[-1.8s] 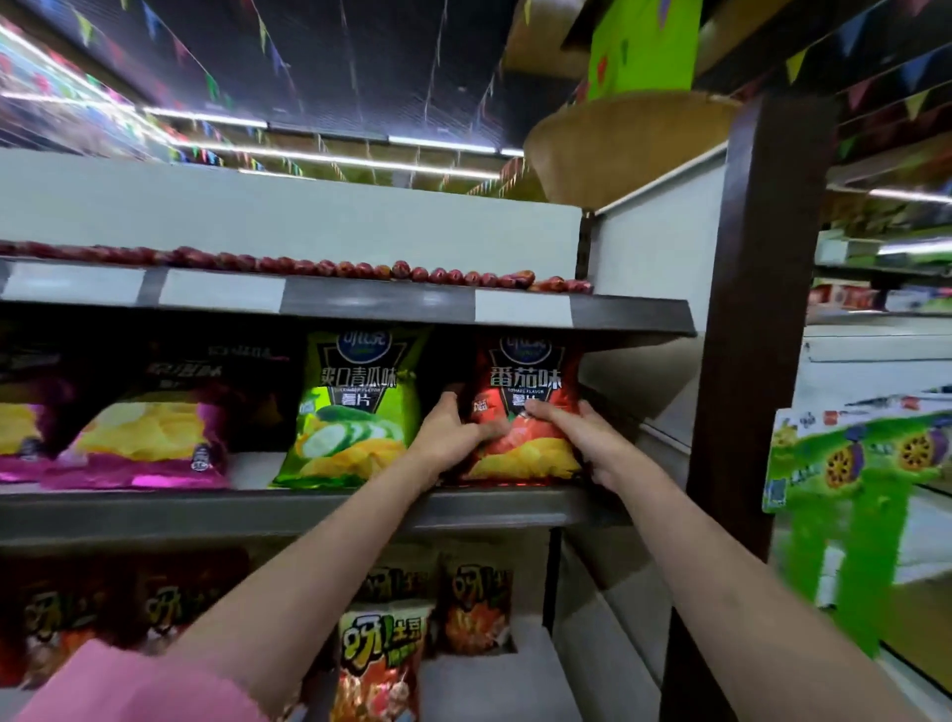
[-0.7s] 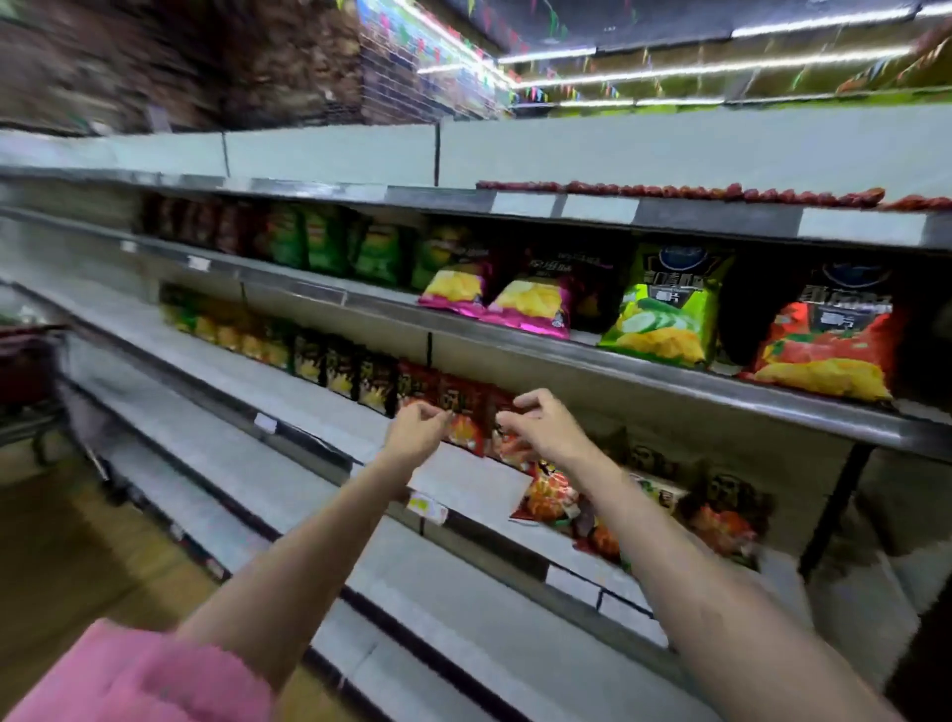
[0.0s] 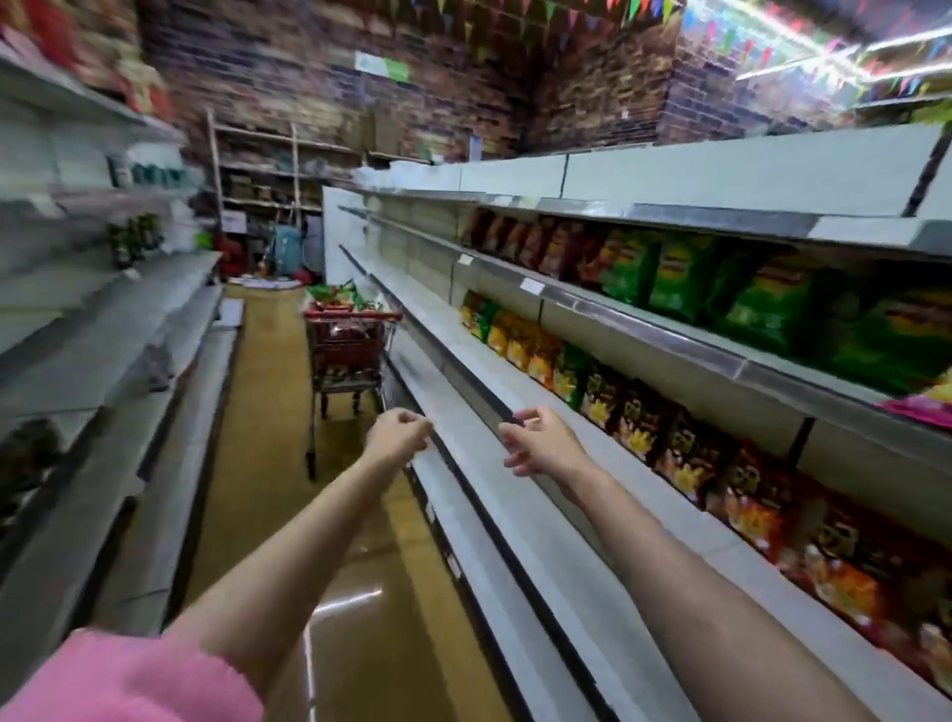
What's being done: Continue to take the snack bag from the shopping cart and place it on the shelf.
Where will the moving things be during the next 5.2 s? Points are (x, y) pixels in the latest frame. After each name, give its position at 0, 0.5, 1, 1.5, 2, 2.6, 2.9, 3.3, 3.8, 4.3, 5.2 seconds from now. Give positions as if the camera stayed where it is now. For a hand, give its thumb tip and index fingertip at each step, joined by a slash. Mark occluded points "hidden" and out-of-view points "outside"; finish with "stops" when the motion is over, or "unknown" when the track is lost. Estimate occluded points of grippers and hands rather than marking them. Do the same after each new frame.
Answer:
left hand: (433, 426)/(432, 434) (336, 407)/(340, 409) (355, 330)/(354, 334) (333, 311)/(333, 314) (308, 293)/(309, 296) (320, 278)/(321, 279) (336, 277)/(336, 277) (346, 281)/(345, 281) (328, 270)/(328, 270) (311, 280)/(313, 279) (309, 279)/(303, 282)
right hand: (501, 425)/(512, 417) (396, 401)/(401, 400) (390, 335)/(390, 337) (368, 315)/(367, 315) (345, 298)/(343, 297) (350, 282)/(350, 280) (365, 280)/(364, 280) (371, 286)/(370, 286) (356, 272)/(354, 272) (337, 280)/(337, 278) (331, 280)/(330, 281)

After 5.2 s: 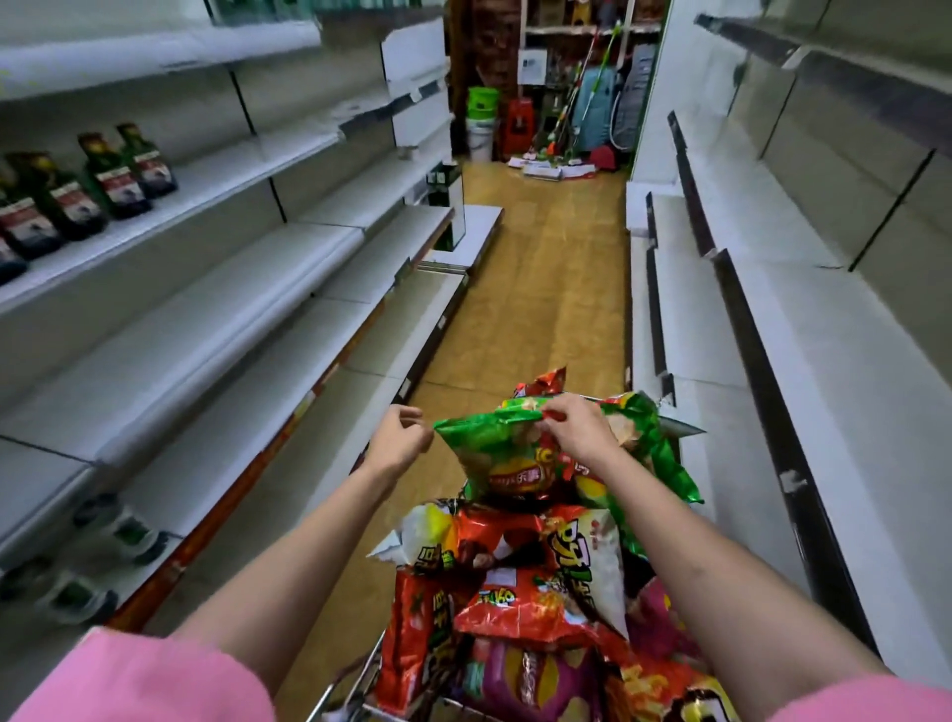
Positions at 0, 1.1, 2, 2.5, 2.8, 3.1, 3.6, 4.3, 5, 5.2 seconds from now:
green Lay's bag with red stripe: (501, 451) (508, 414) (513, 395) (458, 465) (509, 592) outside hidden hidden hidden hidden
green Lay's cucumber chip bag: (622, 444) (615, 472) (629, 428) (703, 472) (853, 642) outside hidden hidden hidden hidden
left hand: (431, 437)/(425, 420) (522, 418)/(508, 419) (494, 399)/(528, 393) (449, 473)/(523, 460) (504, 607)/(624, 574) (736, 680)/(763, 715) unknown
right hand: (537, 420)/(535, 415) (593, 457)/(648, 436) (623, 407)/(640, 403) (629, 450)/(662, 452) (721, 657)/(863, 632) outside unknown

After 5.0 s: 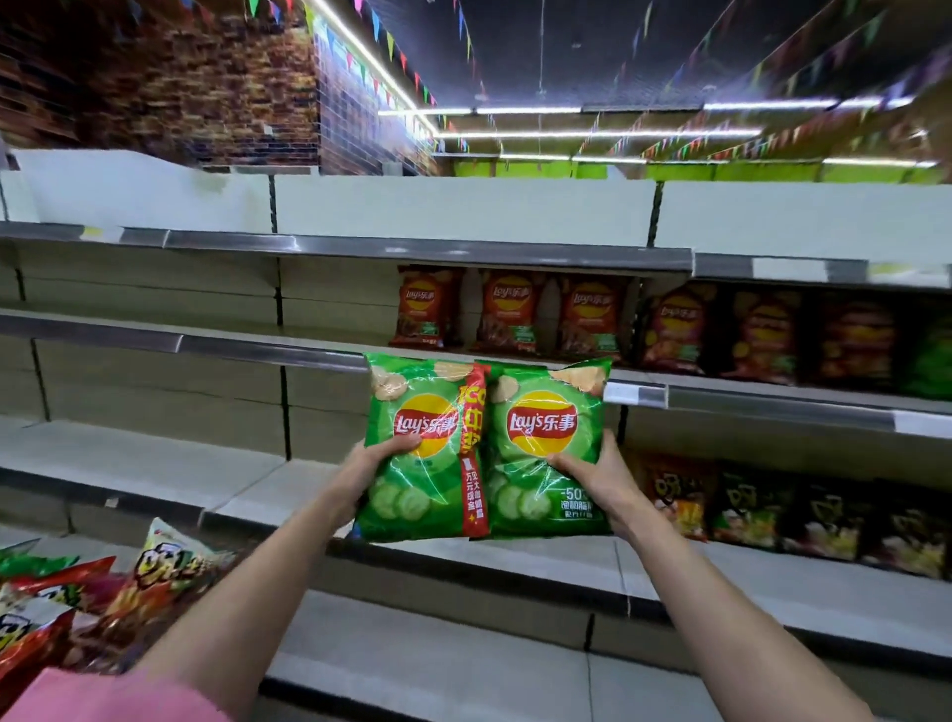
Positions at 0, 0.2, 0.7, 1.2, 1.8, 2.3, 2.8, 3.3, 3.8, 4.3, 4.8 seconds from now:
green Lay's bag with red stripe: (424, 448) (488, 468) (681, 496) outside outside outside outside outside outside outside outside
green Lay's cucumber chip bag: (543, 448) (610, 473) (842, 533) outside outside outside outside outside outside outside outside
left hand: (422, 443)/(419, 447) (487, 465)/(480, 465) (687, 491)/(674, 487) outside outside outside outside outside outside outside outside
right hand: (542, 460)/(574, 432) (606, 485)/(642, 459) (845, 546)/(905, 525) outside outside outside outside outside outside outside outside

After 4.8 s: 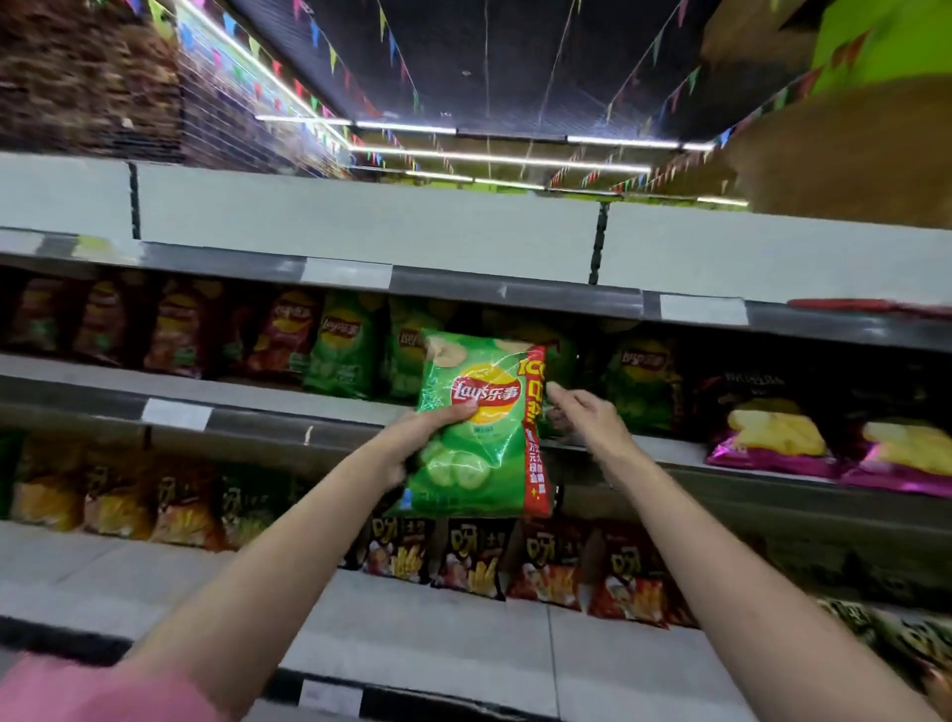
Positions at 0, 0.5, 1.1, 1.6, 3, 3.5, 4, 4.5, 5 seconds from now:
green Lay's bag with red stripe: (480, 426) (609, 481) (690, 411) (659, 407) hidden hidden hidden hidden hidden
left hand: (481, 412)/(472, 421) (616, 457)/(603, 467) (665, 411)/(630, 394) (649, 419)/(607, 389) outside outside outside outside outside
right hand: (544, 385)/(545, 401) (622, 492)/(645, 459) (698, 392)/(731, 393) (668, 399)/(704, 394) outside outside outside outside outside

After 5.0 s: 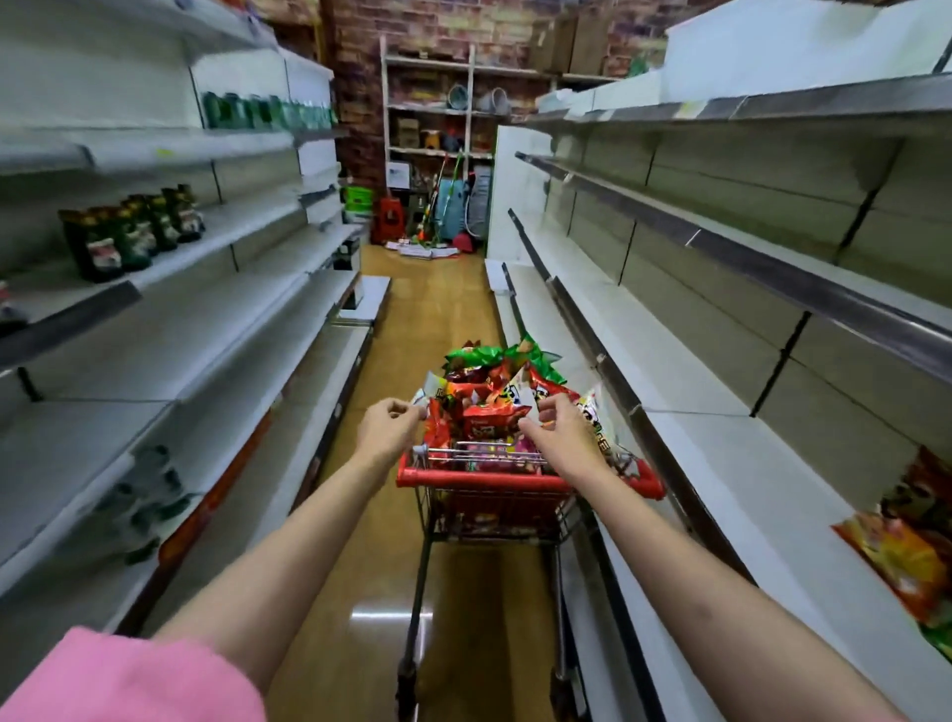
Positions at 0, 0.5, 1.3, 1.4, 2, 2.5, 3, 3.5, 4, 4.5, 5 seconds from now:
orange and white potato snack bag: hidden (476, 368) (451, 390) (450, 381) (480, 324) (467, 334) (447, 332) (472, 316) (525, 322) (507, 292) (508, 261)
orange and white potato snack bag: (513, 396) (513, 396) (513, 396) (513, 396) (513, 396) (513, 396) (504, 391) (520, 351) (552, 284) (546, 292) (558, 268)
left hand: (423, 409)/(422, 416) (463, 336)/(461, 341) (436, 383)/(427, 379) (432, 364)/(431, 368) (463, 314)/(434, 324) (469, 323)/(469, 333) (452, 321)/(451, 332) (472, 308)/(477, 318) (523, 299)/(528, 320) (495, 270)/(512, 290) (493, 239)/(518, 256)
right hand: (518, 418)/(535, 407) (526, 335)/(533, 332) (472, 365)/(477, 359) (464, 369)/(470, 357) (475, 331)/(489, 333) (519, 346)/(531, 357) (516, 371)/(522, 376) (532, 330)/(534, 336) (558, 286)/(564, 296) (564, 261)/(576, 257) (540, 264)/(542, 265)

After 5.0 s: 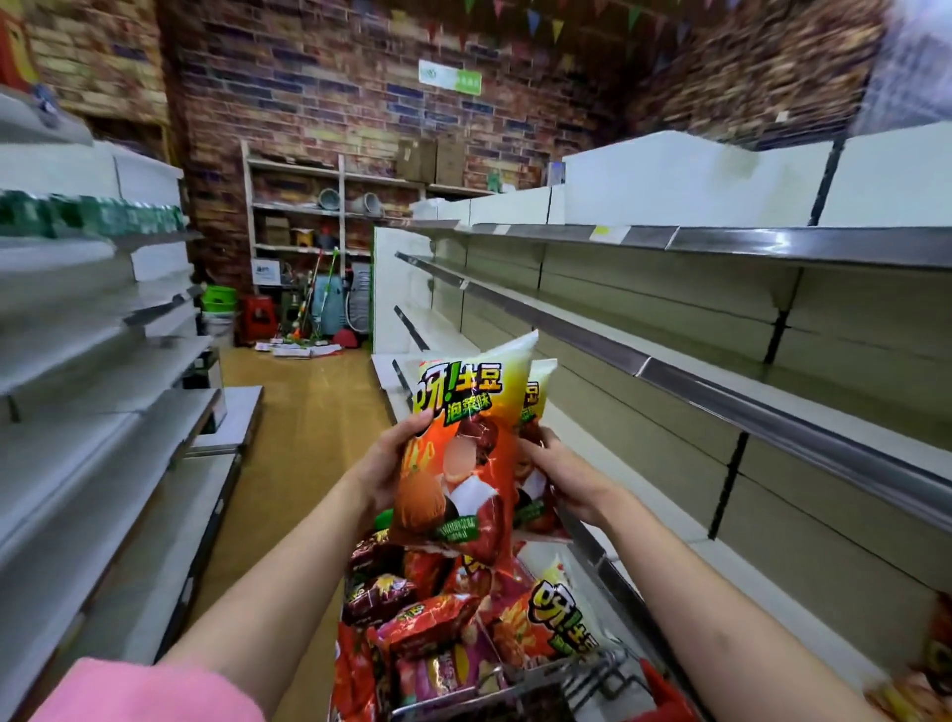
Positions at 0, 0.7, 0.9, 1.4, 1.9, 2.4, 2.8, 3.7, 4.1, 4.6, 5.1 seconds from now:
orange and white potato snack bag: (463, 450) (388, 432) (411, 443) (515, 505) (705, 626) hidden hidden hidden hidden hidden hidden
orange and white potato snack bag: (531, 447) (528, 446) (551, 466) (691, 569) outside hidden hidden hidden hidden hidden hidden
left hand: (444, 430)/(470, 432) (379, 402)/(393, 408) (392, 405)/(416, 426) (520, 483)/(520, 482) (753, 635)/(698, 566) unknown
right hand: (501, 440)/(499, 435) (496, 436)/(519, 427) (516, 457)/(539, 451) (635, 548)/(685, 549) outside unknown

